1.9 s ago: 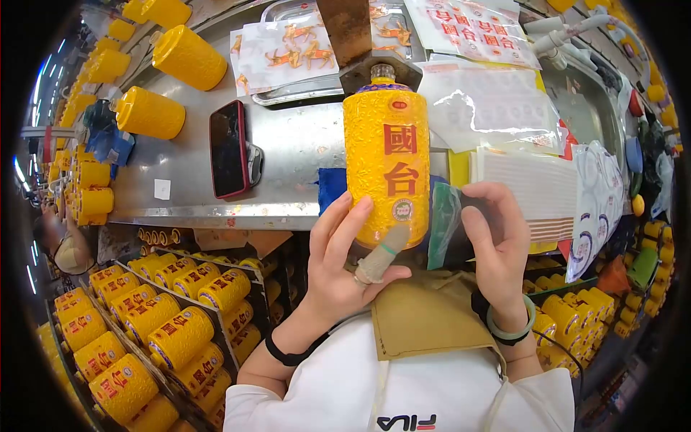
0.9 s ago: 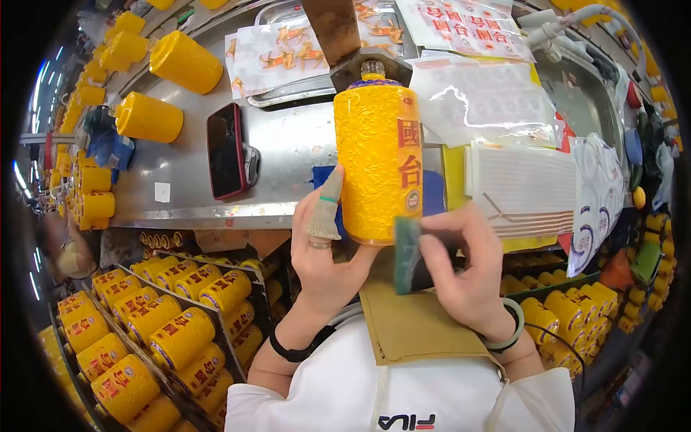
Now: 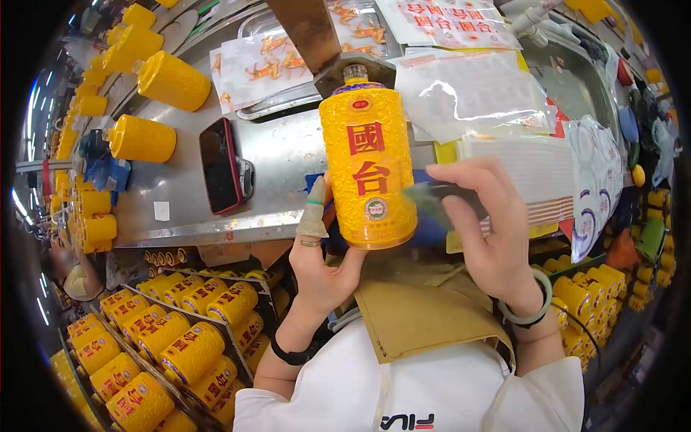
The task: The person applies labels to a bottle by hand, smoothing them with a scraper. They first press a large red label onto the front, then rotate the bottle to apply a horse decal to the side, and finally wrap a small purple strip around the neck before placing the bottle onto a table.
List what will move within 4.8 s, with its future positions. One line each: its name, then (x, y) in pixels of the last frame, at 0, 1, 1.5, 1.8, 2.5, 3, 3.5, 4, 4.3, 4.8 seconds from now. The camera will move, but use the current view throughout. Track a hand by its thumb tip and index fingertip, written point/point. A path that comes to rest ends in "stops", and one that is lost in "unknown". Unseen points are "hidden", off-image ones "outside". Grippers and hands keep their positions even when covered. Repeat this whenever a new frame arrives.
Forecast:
green-edged black scraper: (441, 202) (412, 238) (453, 225) (425, 245) (410, 266) (420, 256) (404, 201) (421, 114) (414, 124) (428, 167)
left hand: (364, 235)/(320, 180) (372, 236)/(320, 174) (388, 240)/(399, 224) (364, 238)/(366, 220) (381, 241)/(345, 204) (375, 237)/(341, 203) (371, 236)/(332, 201) (356, 237)/(326, 200) stops
right hand: (447, 201)/(440, 174) (420, 271)/(406, 270) (463, 214)/(469, 188) (435, 230)/(437, 211) (413, 253)/(415, 236) (423, 240)/(429, 227) (419, 201)/(406, 166) (432, 119)/(424, 91) (423, 131)/(411, 104) (391, 192)/(404, 150)

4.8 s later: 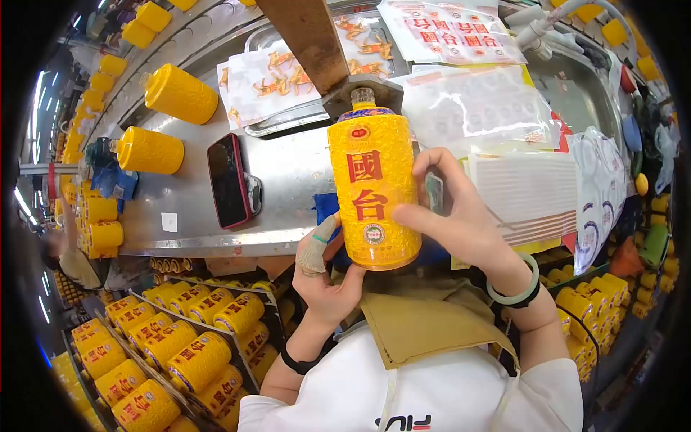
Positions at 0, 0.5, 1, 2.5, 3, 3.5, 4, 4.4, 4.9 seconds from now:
green-edged black scraper: (434, 191) (427, 184) hidden (460, 243) (477, 204) (494, 153) (389, 47) (371, 38) (409, 35)
left hand: (365, 254)/(332, 219) (369, 254)/(331, 218) (376, 256)/(329, 214) (381, 251)/(377, 234) (366, 246)/(344, 218) (409, 259)/(340, 188) (397, 253)/(342, 194) (393, 251)/(341, 189) (398, 253)/(339, 186)
right hand: (398, 216)/(411, 174) (437, 190)/(414, 143) (382, 234)/(363, 215) (469, 224)/(473, 209) (439, 203)/(414, 175) (519, 142)/(517, 112) (389, 49)/(386, 41) (375, 43)/(377, 32) (397, 38)/(397, 29)

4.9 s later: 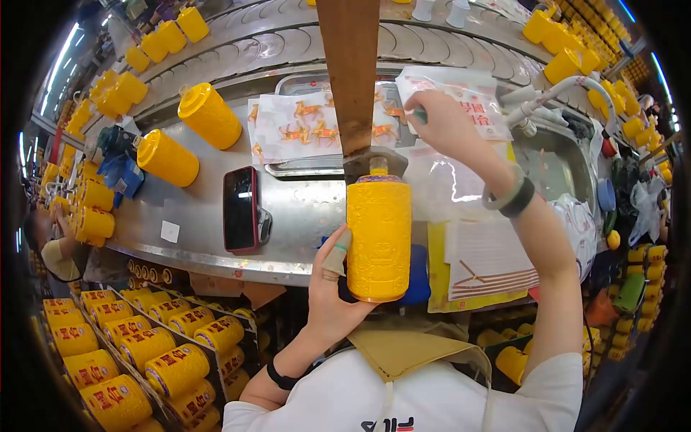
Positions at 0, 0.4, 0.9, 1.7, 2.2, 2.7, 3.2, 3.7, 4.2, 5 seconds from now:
green-edged black scraper: (420, 114) (381, 127) (429, 145) (428, 227) stops
horse decal: (382, 131) (382, 131) (383, 132) (382, 229) stops
left hand: (389, 290)/(351, 232) (389, 308)/(349, 230) (330, 224)/(338, 197) (364, 223)/(352, 190) stops
right hand: (410, 116)/(411, 108) (380, 136)/(384, 125) (411, 144)/(404, 135) (393, 229)/(406, 186) (397, 226)/(406, 185) (399, 226)/(406, 185) (399, 225)/(406, 184) (399, 224)/(405, 185) (404, 220)/(406, 186) (401, 226)/(406, 187)

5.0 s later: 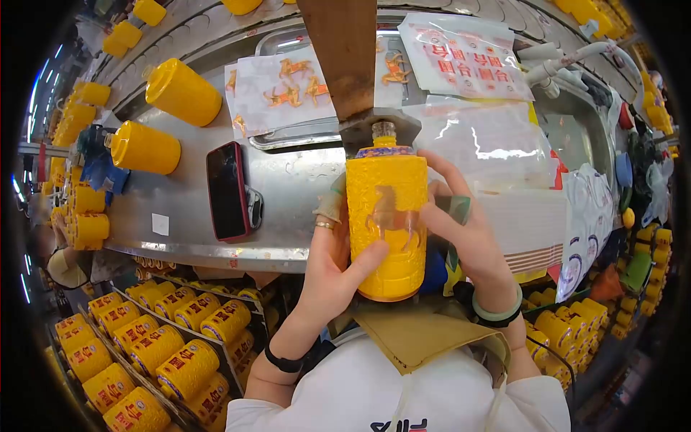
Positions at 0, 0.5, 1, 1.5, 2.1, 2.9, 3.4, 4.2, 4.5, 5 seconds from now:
green-edged black scraper: (456, 210) (455, 211) (446, 162) (395, 206) (450, 206) (442, 195) (440, 197) (440, 198) (450, 210) (442, 206)
right hand: (417, 210)/(420, 157) (411, 216)/(419, 157) (462, 170)/(466, 113) (426, 193)/(403, 155) (462, 192)/(459, 172) (397, 212)/(426, 173) (392, 218)/(425, 173) (434, 188)/(434, 162) (462, 197)/(459, 169) (445, 212)/(446, 181)

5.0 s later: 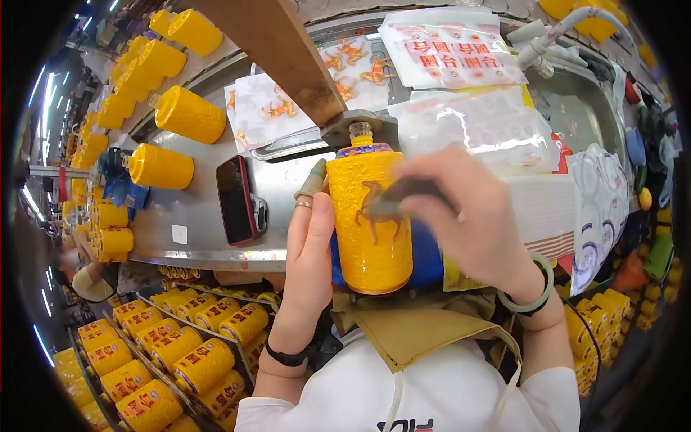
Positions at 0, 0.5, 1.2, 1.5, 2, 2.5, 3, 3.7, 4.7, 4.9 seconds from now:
green-edged black scraper: (404, 197) (390, 112) (382, 258) (377, 264) (451, 193) (430, 214) (432, 200) hidden (417, 195) (416, 196)
horse decal: (380, 211) (378, 211) (381, 210) (363, 214) (359, 215) (360, 214) (369, 211) (371, 211) (365, 212) (364, 212)
left hand: (321, 193)/(336, 164) (296, 203)/(328, 171) (402, 282)/(329, 212) (383, 282)/(323, 212) (397, 290)/(356, 213) (383, 265)/(350, 209) (375, 269)/(343, 217) (366, 266)/(345, 215) (345, 214)/(340, 178) (344, 213)/(339, 179)
right hand: (410, 202)/(403, 171) (392, 124)/(374, 89) (395, 291)/(381, 292) (395, 293)/(378, 305) (457, 178)/(458, 163) (440, 196)/(437, 177) (442, 195)/(441, 156) unknown

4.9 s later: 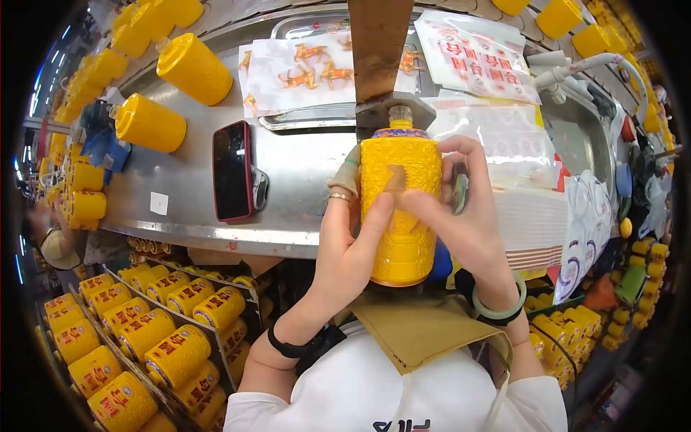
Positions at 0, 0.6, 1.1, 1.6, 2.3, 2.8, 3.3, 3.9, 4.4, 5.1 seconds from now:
green-edged black scraper: (460, 189) (472, 192) (465, 201) (440, 117) (449, 222) (569, 155) (539, 194) (451, 275) (461, 239) (456, 243)
left hand: (389, 196)/(377, 160) (396, 200)/(373, 151) (413, 208)/(382, 145) (425, 267)/(350, 160) (413, 263)/(392, 192) (414, 262)/(393, 197) (413, 263)/(393, 193) (418, 303)/(371, 194) (398, 255)/(372, 182) (401, 250)/(367, 180)
right hand: (405, 198)/(437, 152) (432, 189)/(441, 158) (436, 196)/(439, 166) (454, 137)/(441, 112) (453, 211)/(462, 183) (553, 145)/(556, 143) (560, 137)/(568, 136) (445, 268)/(429, 259) (423, 244)/(439, 228) (417, 249)/(436, 230)

